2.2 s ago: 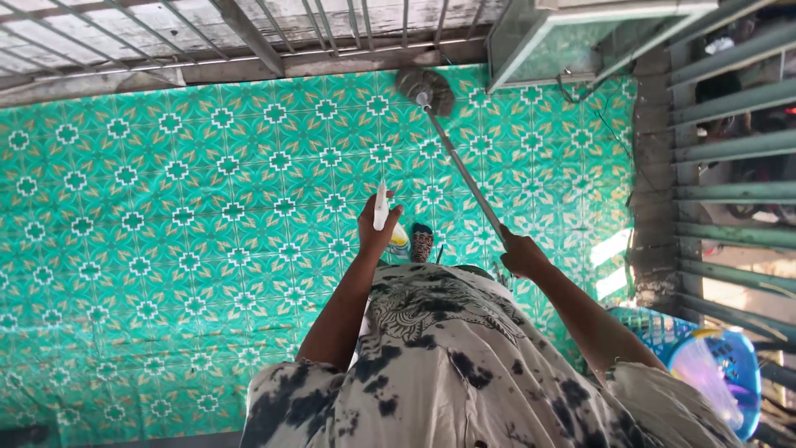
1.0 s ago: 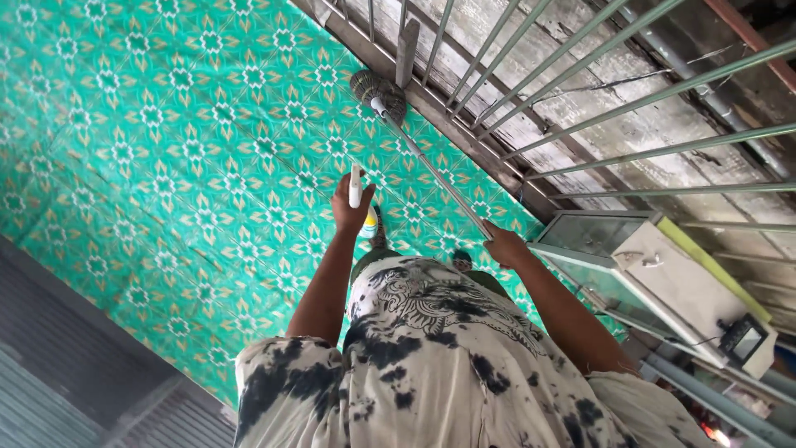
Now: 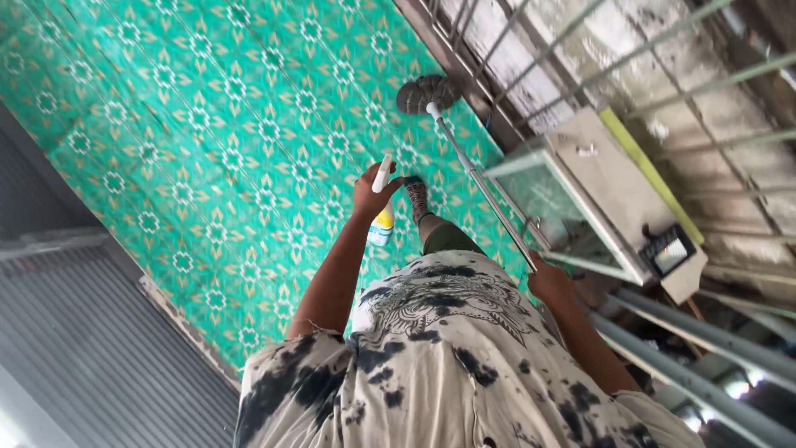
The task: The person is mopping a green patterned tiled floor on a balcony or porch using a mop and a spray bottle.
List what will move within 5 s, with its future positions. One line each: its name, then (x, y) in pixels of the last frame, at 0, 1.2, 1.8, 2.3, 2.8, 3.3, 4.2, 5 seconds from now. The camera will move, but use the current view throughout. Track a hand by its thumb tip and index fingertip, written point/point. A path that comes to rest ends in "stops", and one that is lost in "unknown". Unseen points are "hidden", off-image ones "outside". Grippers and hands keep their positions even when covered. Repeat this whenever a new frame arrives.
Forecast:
mop with grey head and metal handle: (464, 159) (510, 273) (496, 230) (511, 155) (520, 120) (526, 101) (454, 28) outside
white and yellow spray bottle: (383, 209) (443, 286) (419, 268) (434, 217) (471, 171) (481, 141) (417, 99) outside
left hand: (403, 181)/(393, 164) (459, 258)/(451, 255) (436, 246)/(426, 236) (447, 192)/(437, 183) (482, 141)/(472, 132) (495, 111)/(484, 102) (419, 71)/(404, 58) outside
right hand: (532, 274)/(531, 248) (566, 399)/(567, 368) (556, 350)/(558, 322) (588, 264)/(580, 237) (606, 223)/(599, 197) (613, 204)/(605, 178) (539, 104)/(528, 89) outside

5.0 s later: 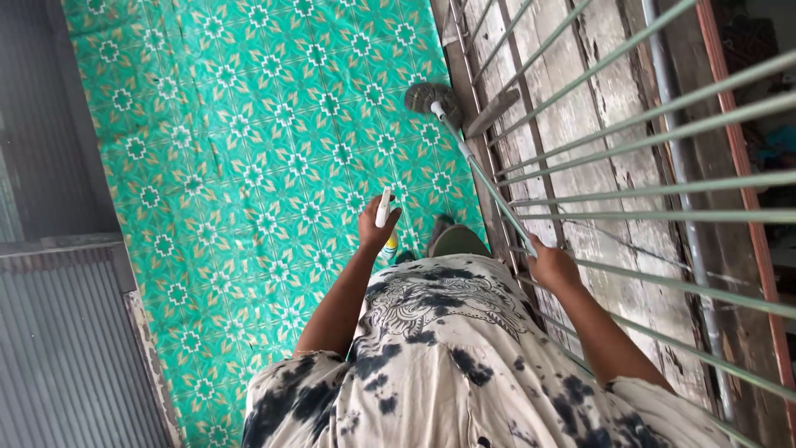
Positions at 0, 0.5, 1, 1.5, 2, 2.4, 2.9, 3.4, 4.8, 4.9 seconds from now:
mop with grey head and metal handle: (464, 148) outside outside outside outside outside outside outside outside outside
white and yellow spray bottle: (387, 230) (369, 118) outside outside outside outside outside outside outside outside
left hand: (401, 211)/(391, 197) (382, 96)/(371, 86) outside outside outside outside outside outside outside outside
right hand: (528, 259)/(532, 235) (481, 70)/(479, 62) (497, 23)/(496, 12) outside outside outside outside outside outside outside

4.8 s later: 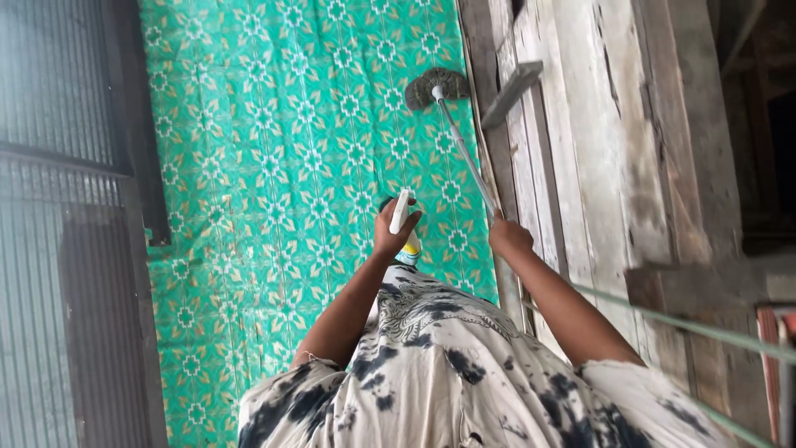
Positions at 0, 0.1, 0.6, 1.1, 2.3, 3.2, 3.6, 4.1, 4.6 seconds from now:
mop with grey head and metal handle: (455, 132) (447, 99) (431, 2) outside outside outside outside outside outside
white and yellow spray bottle: (404, 233) (394, 207) (350, 75) outside outside outside outside outside outside
left hand: (419, 214)/(411, 201) (408, 187)/(401, 173) (365, 54)/(358, 45) outside outside outside outside outside outside
right hand: (497, 223)/(499, 209) (488, 185)/(492, 178) (467, 93)/(471, 88) outside outside outside outside outside outside

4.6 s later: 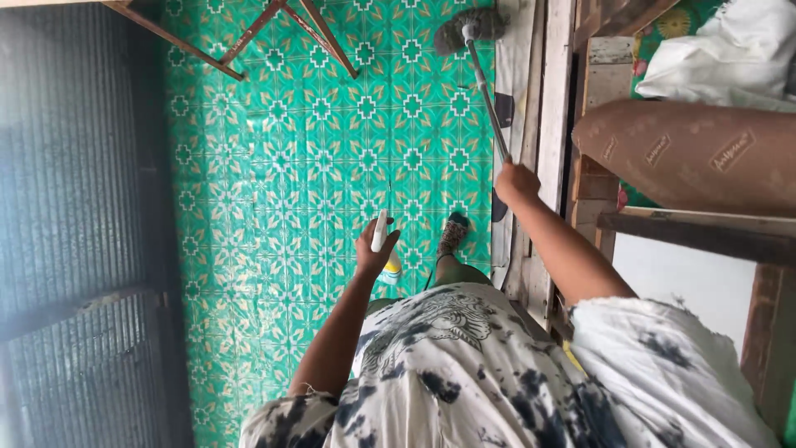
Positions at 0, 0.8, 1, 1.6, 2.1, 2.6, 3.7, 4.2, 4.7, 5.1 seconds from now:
mop with grey head and metal handle: (481, 81) (454, 95) (458, 62) outside (406, 95) (397, 198) (388, 284) (362, 104) (352, 83) (343, 89)
white and yellow spray bottle: (387, 254) (375, 171) (378, 157) (370, 133) (323, 200) (305, 266) (299, 315) (262, 246) (255, 205) (251, 192)
left hand: (398, 234)/(391, 220) (395, 154)/(392, 138) (397, 139)/(394, 123) (383, 110)/(375, 98) (339, 183)/(335, 166) (318, 246)/(311, 231) (310, 296)/(303, 283) (275, 235)/(268, 218) (270, 195)/(269, 180) (266, 183)/(263, 167)
right hand: (506, 166)/(510, 164) (478, 210)/(483, 191) (476, 176)/(483, 161) (472, 55)/(479, 51) (434, 195)/(442, 179) (425, 304)/(433, 280) (414, 403)/(425, 379) (387, 194)/(400, 176) (380, 190)/(390, 177) (369, 192)/(384, 177)

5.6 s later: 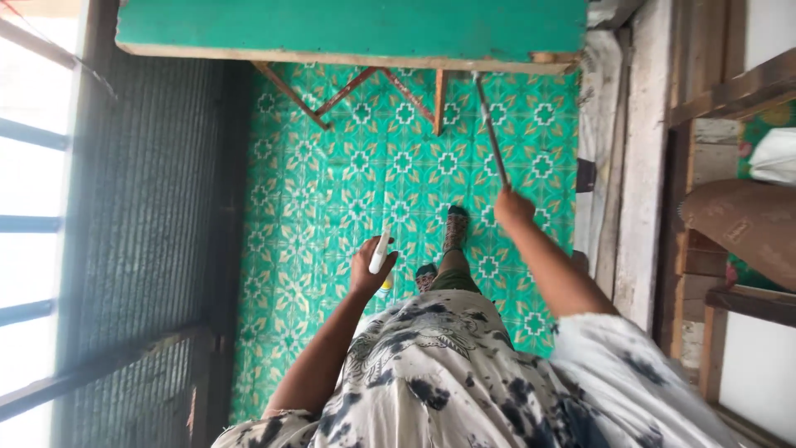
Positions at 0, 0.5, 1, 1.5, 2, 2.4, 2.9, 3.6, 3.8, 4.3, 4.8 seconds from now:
mop with grey head and metal handle: (485, 112) (493, 226) (488, 284) (482, 392) (475, 313) (482, 423) outside (517, 447) outside outside outside
white and yellow spray bottle: (382, 264) (419, 281) (395, 377) (391, 434) outside outside outside outside outside outside outside
left hand: (397, 255)/(390, 239) (434, 270)/(430, 252) (411, 362)/(405, 345) (406, 421)/(401, 402) (398, 440)/(398, 421) outside outside outside outside outside outside
right hand: (504, 193)/(511, 183) (529, 345)/(534, 319) (515, 391)/(521, 369) outside (489, 413)/(501, 386) outside outside outside outside outside outside

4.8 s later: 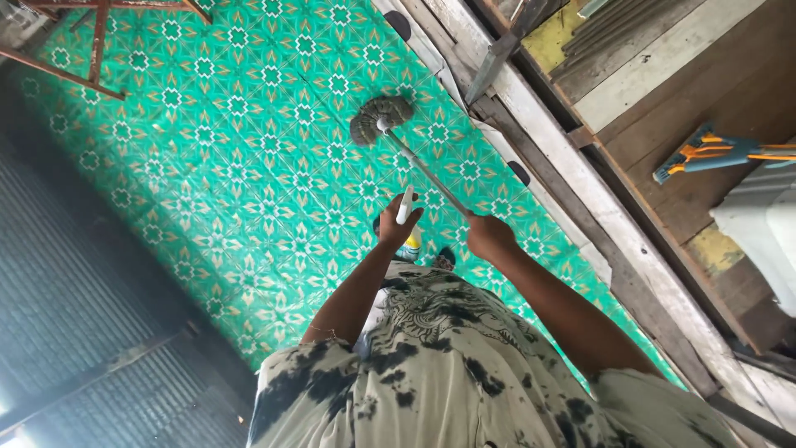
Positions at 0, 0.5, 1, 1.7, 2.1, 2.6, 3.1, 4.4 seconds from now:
mop with grey head and metal handle: (409, 154) (438, 178) (426, 153) (420, 98) (408, 27) (490, 94) (437, 55) (463, 185)
white and yellow spray bottle: (408, 229) (396, 206) (394, 212) (396, 187) (395, 138) (466, 133) (450, 165) (496, 232)
left hand: (422, 211)/(414, 196) (404, 175)/(395, 173) (395, 183)/(384, 183) (404, 168)/(396, 158) (405, 126)/(397, 115) (475, 110)/(465, 99) (450, 142)/(435, 135) (512, 222)/(507, 198)
right hand: (475, 233)/(469, 211) (516, 259)/(513, 238) (490, 241)/(486, 215) (483, 185)/(484, 167) (474, 112)/(473, 93) (586, 184)/(582, 166) (512, 106)/(512, 104) (568, 251)/(552, 219)

